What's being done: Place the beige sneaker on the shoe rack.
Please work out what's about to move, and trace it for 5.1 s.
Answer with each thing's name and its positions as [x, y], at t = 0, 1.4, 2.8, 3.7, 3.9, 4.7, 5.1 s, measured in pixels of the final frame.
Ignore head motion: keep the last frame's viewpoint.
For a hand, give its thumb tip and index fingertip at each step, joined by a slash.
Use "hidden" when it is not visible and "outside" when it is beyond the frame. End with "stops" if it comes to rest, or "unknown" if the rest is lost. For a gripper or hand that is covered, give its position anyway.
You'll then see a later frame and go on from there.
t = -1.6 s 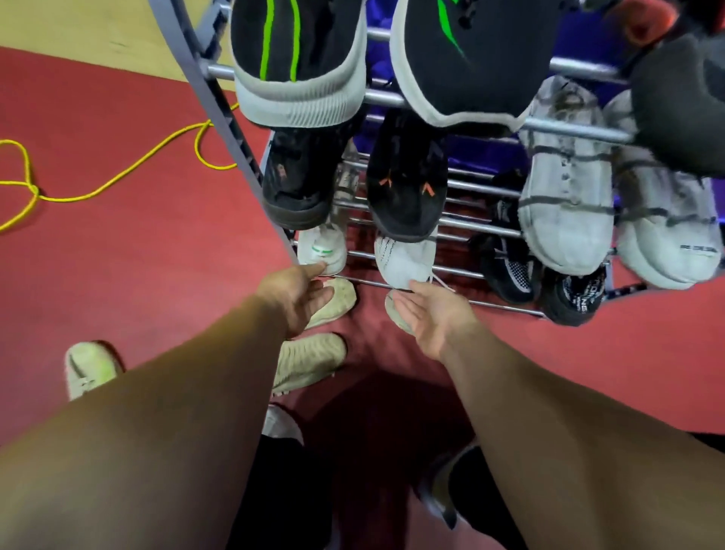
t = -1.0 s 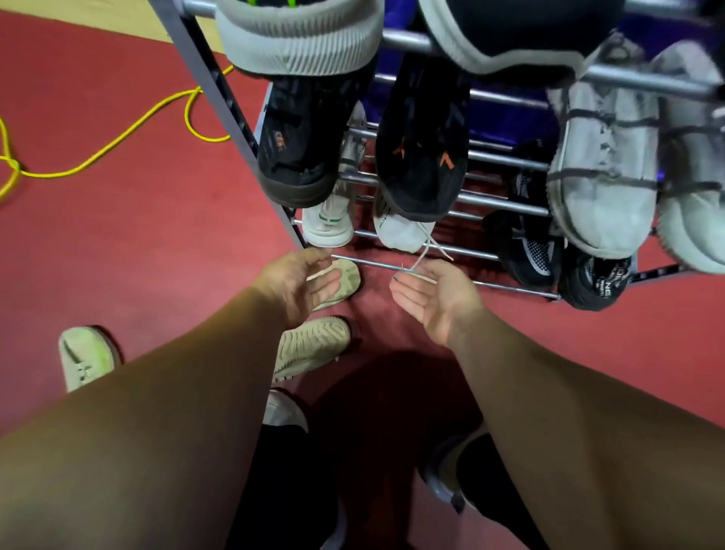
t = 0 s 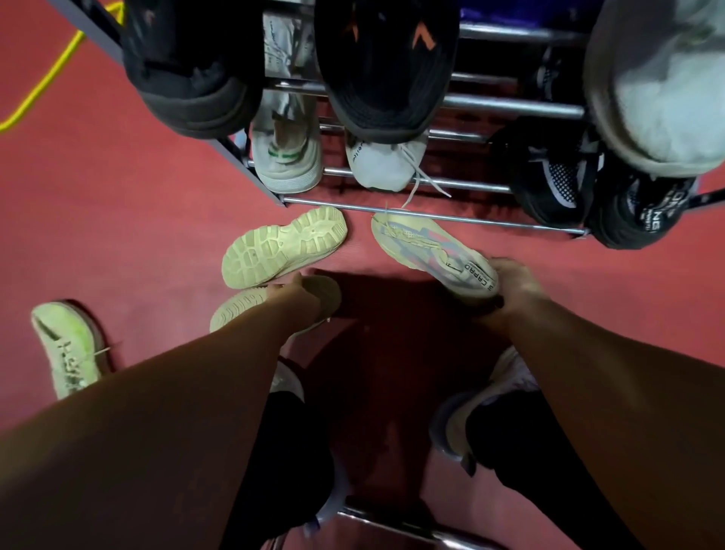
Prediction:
beige sneaker with gray stripes: [436, 256] [408, 283] [443, 261] stops
beige sneaker with gray stripes: [284, 246] [284, 246] [288, 244] [278, 236] [277, 231] [312, 293] [317, 298]
beige sneaker with yellow decoration and round logo: [275, 307] [373, 324] [379, 307] [392, 306] [398, 304] [404, 301] [402, 310]
left hand: [318, 302]/[301, 276] [343, 330]/[352, 307] [254, 266]/[264, 269] [271, 228]/[293, 252] [284, 225]/[297, 245] [326, 308]/[319, 310] [302, 333]/[301, 332]
right hand: [481, 263]/[463, 263] [414, 288]/[408, 288] [394, 323]/[392, 321] [403, 296]/[403, 288] [402, 299]/[403, 295] [412, 298]/[405, 303] [404, 303]/[400, 307]

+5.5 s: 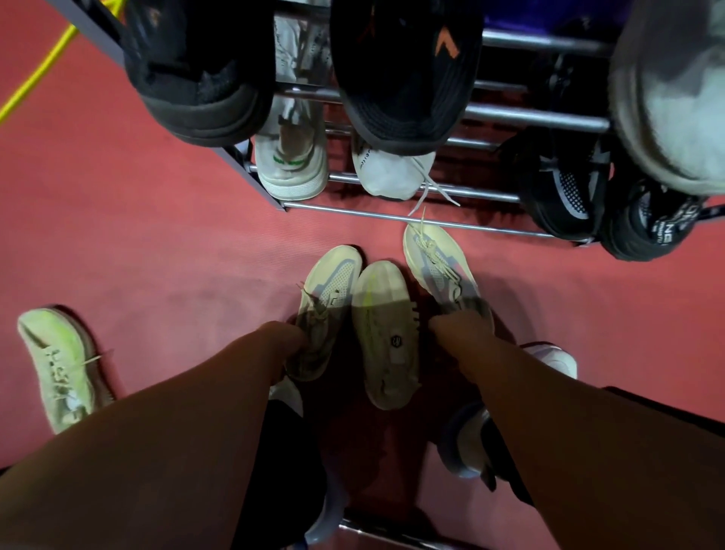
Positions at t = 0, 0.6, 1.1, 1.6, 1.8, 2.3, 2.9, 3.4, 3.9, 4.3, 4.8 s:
beige sneaker with gray stripes: [446, 276] [447, 272] [484, 320] outside outside outside outside outside [663, 358] [606, 272] [583, 248]
beige sneaker with gray stripes: [324, 310] [323, 292] [279, 297] [318, 384] [326, 469] outside [700, 473] [713, 484] [492, 310] [476, 244] [478, 237]
left hand: [307, 349]/[305, 349] [305, 346]/[305, 340] [246, 297]/[236, 291] [214, 455]/[195, 407] unknown
right hand: [434, 328]/[434, 334] [453, 311]/[454, 308] [501, 311]/[492, 315] [662, 478]/[645, 446] outside outside outside/[718, 455] outside [650, 383]/[621, 374] [589, 272]/[585, 269] [535, 273]/[534, 271]

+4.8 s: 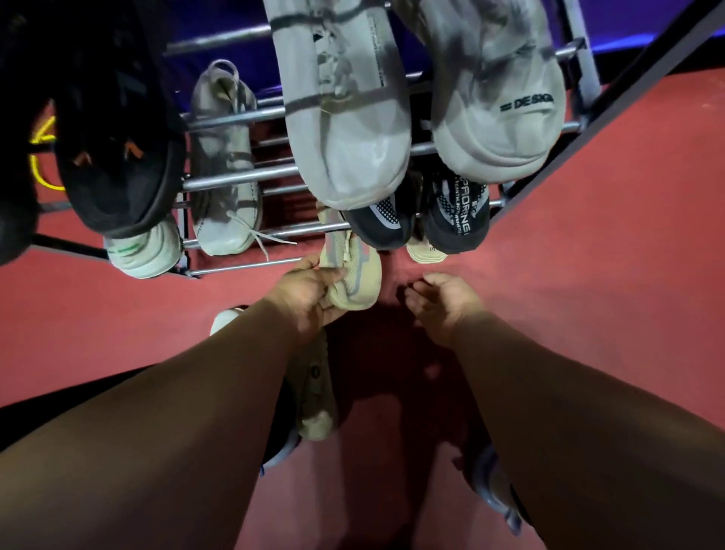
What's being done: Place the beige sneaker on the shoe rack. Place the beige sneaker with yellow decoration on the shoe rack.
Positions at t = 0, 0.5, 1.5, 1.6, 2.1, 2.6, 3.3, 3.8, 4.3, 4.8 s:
beige sneaker with gray stripes: [350, 261] [367, 258] [358, 224] stops
left hand: [347, 276]/[343, 259] [353, 260]/[371, 270] [353, 288]/[348, 285] [339, 309]/[326, 284] [158, 493]/[170, 382] outside outside [16, 543]/[9, 535] [28, 507]/[48, 506] outside
right hand: [417, 279]/[415, 278] [429, 268]/[420, 270] [404, 297]/[404, 307] [394, 314]/[403, 314] [293, 483]/[315, 437] [20, 529]/[34, 543] [75, 510]/[67, 518] [134, 447]/[138, 442] [140, 428]/[145, 430] [110, 377]/[142, 402]

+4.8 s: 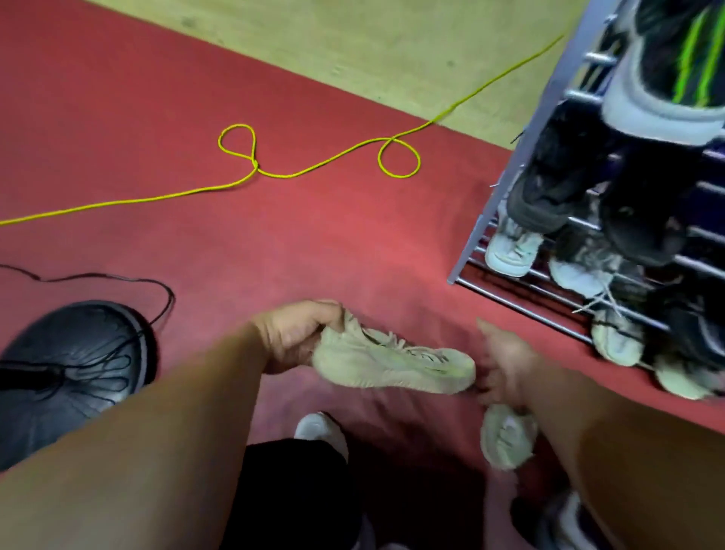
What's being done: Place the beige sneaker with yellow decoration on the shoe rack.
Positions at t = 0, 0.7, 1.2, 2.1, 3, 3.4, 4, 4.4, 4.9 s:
beige sneaker with yellow decoration and round logo: [509, 432] [509, 432] [509, 432] [509, 432] [509, 432] [539, 382] [566, 344] [557, 303] [539, 299]
beige sneaker with yellow decoration: [392, 359] [707, 471] outside [539, 354] [485, 355] [507, 345] [513, 315] [498, 306] [488, 308]
left hand: [342, 333]/[358, 331] [603, 369]/[605, 379] [641, 388]/[642, 395] [538, 392]/[538, 391] [481, 382]/[479, 380] [507, 361]/[507, 365] [504, 341]/[498, 336] [489, 330]/[486, 324] [483, 331]/[477, 323]
right hand: [471, 320]/[462, 348] outside outside [553, 400]/[543, 387] [529, 423]/[527, 436] [539, 392]/[533, 393] [559, 383]/[560, 360] [558, 312]/[555, 296] [541, 294]/[535, 307]

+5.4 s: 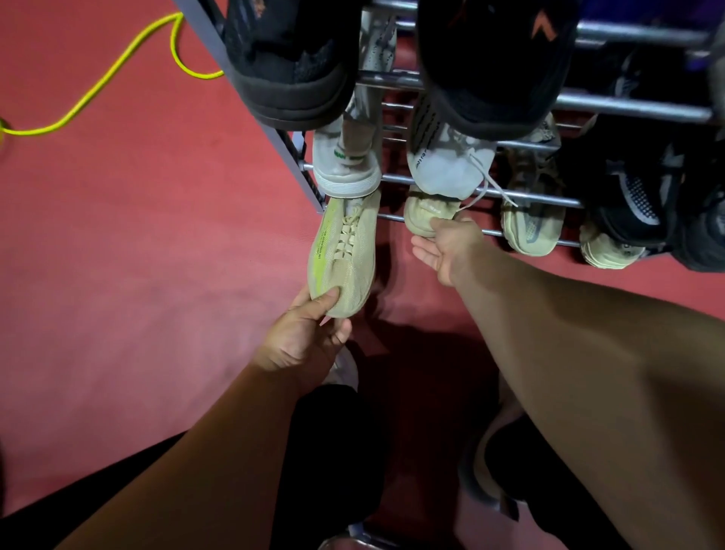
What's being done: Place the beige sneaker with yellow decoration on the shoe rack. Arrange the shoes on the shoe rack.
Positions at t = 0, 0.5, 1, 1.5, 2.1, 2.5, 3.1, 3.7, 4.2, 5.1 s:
beige sneaker with yellow decoration: [344, 252] [350, 247] [362, 215] [359, 205] stops
left hand: [343, 290]/[342, 274] [349, 279]/[347, 262] [361, 246]/[366, 244] [353, 230]/[351, 212] [351, 225]/[346, 216] [349, 221]/[352, 218] [361, 266]/[324, 235] unknown
right hand: [432, 223]/[434, 214] [437, 228]/[443, 219] [454, 264]/[452, 257] [442, 272]/[450, 262] [448, 274]/[455, 266] [449, 272]/[454, 265] [458, 279]/[477, 283] unknown

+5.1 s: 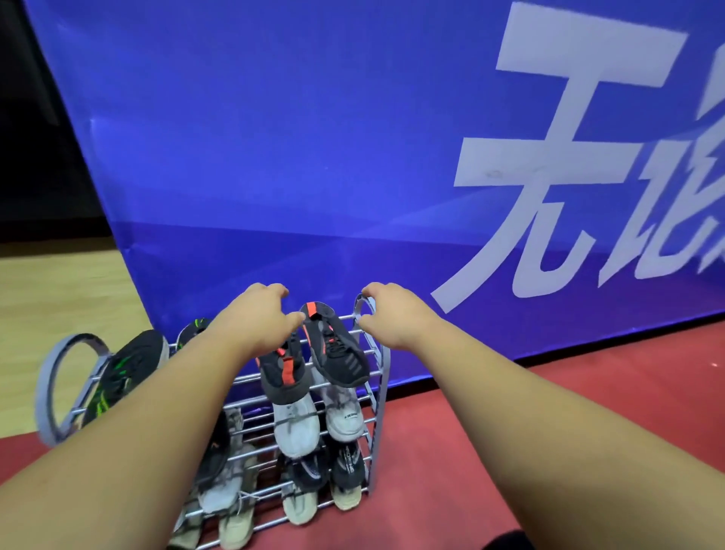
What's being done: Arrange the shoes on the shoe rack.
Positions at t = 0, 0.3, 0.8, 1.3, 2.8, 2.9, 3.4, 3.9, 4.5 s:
black sneaker with orange accents: [335, 344] [335, 344] [335, 344] [335, 344] [329, 343] [331, 344] [334, 343] [336, 338] [304, 311]
black sneaker with orange accents: [284, 365] [284, 365] [284, 365] [277, 355] [287, 348] [285, 344] [287, 342] [288, 347] [285, 355]
left hand: [301, 309]/[281, 288] [281, 334]/[278, 317] [270, 331]/[252, 311] [279, 354]/[281, 361] [307, 354]/[292, 346] [322, 368]/[293, 340] [316, 379]/[299, 343] [312, 350]/[293, 335] [219, 308]/[243, 320]
right hand: [364, 316]/[365, 291] [350, 322]/[351, 302] [330, 330]/[342, 306] [287, 367]/[299, 357] [348, 337]/[346, 330] [351, 350]/[351, 347] [349, 363]/[371, 363] [352, 356]/[345, 364] [349, 321]/[338, 331]

